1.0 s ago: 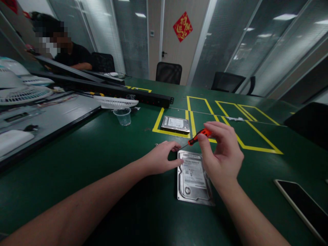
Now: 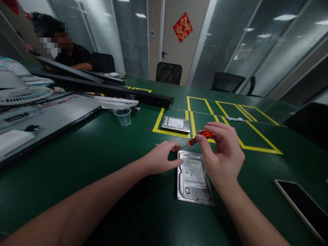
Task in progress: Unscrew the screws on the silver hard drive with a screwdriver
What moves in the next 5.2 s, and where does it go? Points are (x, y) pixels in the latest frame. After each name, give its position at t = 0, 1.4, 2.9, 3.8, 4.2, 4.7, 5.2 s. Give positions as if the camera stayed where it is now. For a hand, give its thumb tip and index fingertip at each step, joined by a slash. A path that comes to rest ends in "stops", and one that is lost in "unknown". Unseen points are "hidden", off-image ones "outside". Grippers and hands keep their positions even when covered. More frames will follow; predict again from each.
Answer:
right hand: (199, 137)/(204, 129) (207, 136)/(201, 124) (207, 136)/(203, 126) (207, 136)/(202, 126) (202, 137)/(205, 129) (204, 137)/(203, 129) (201, 138)/(206, 131)

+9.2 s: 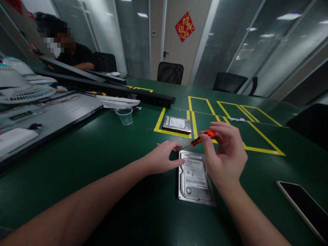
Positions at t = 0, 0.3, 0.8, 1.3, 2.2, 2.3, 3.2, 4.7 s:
right hand: (202, 137)/(209, 130) (205, 136)/(204, 127) (204, 138)/(207, 129) (208, 137)/(204, 127) (207, 137)/(204, 125) (209, 137)/(204, 124) (206, 137)/(205, 125) (204, 137)/(210, 129)

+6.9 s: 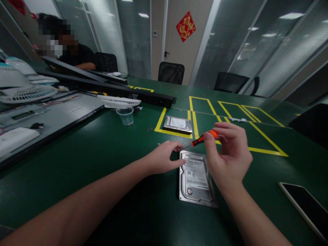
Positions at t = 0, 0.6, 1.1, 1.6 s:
right hand: (205, 136)/(212, 132) (209, 137)/(207, 125) (203, 137)/(213, 130) (209, 138)/(209, 127)

